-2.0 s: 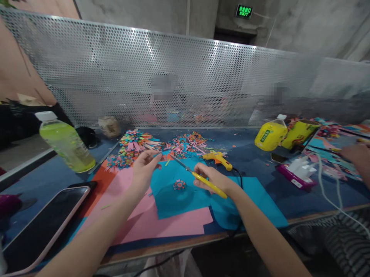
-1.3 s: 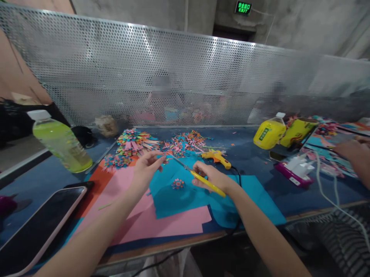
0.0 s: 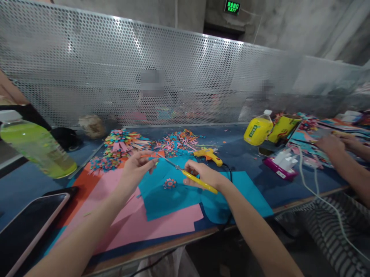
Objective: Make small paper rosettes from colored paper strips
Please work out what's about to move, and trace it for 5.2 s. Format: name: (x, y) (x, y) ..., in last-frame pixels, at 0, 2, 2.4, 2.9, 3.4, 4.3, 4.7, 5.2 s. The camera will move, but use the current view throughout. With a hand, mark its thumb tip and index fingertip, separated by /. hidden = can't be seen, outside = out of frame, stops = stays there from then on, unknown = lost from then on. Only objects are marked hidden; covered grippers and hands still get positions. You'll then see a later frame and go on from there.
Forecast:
yellow and red handled scissors: (187, 174) (187, 177) (189, 177) (193, 182) stops
thin blue paper strip: (154, 159) hidden (158, 164) (171, 172) (178, 173) stops
right hand: (184, 182)/(188, 175) (184, 180)/(189, 171) (184, 178)/(188, 169) (180, 171)/(182, 171) (180, 173)/(183, 176) (177, 173)/(183, 175) (177, 176)/(185, 178) (177, 176)/(185, 178)

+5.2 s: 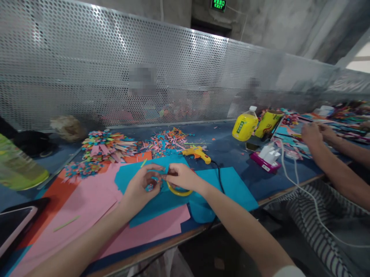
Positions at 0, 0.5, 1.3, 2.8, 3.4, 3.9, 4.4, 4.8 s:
left hand: (162, 182)/(161, 169) (161, 181)/(160, 169) (162, 180)/(160, 170) (161, 179)/(158, 169) (162, 178)/(157, 170) (162, 178)/(157, 171) (160, 178)/(157, 170) (157, 172)/(155, 167)
right hand: (161, 177)/(171, 179) (161, 178)/(165, 179) (161, 177)/(164, 178) (161, 178)/(164, 176) (164, 173)/(170, 175) (167, 168)/(171, 171) (166, 168)/(171, 171) (164, 173)/(169, 174)

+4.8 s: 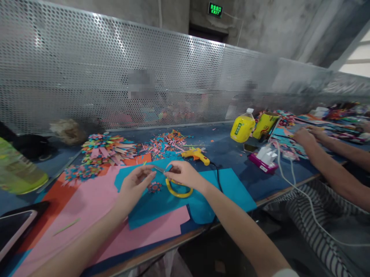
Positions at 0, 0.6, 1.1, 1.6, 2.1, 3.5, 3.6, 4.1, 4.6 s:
thin blue paper strip: (158, 173) (160, 178) (157, 174) (154, 171) (153, 170) (148, 168) (148, 169) (148, 167) (157, 173)
yellow hot glue gun: (196, 155) (196, 155) (193, 154) (182, 141) (172, 147) (193, 156) stops
small pink and blue paper rosette: (155, 187) (155, 187) (155, 187) (155, 187) (155, 187) (155, 187) (155, 187) (157, 188) (164, 165)
left hand: (157, 174)/(155, 169) (161, 180)/(160, 181) (158, 176)/(157, 177) (155, 173)/(155, 175) (153, 172)/(154, 173) (148, 168)/(149, 168) (148, 168)/(149, 168) (149, 168)/(148, 167) (158, 176)/(159, 176)
right hand: (164, 174)/(169, 176) (179, 159)/(180, 160) (193, 159)/(202, 153) (187, 152)/(192, 143) (181, 155)/(182, 150) (164, 177)/(160, 171) (159, 187)/(153, 183) (159, 185)/(154, 181) (168, 163)/(170, 160)

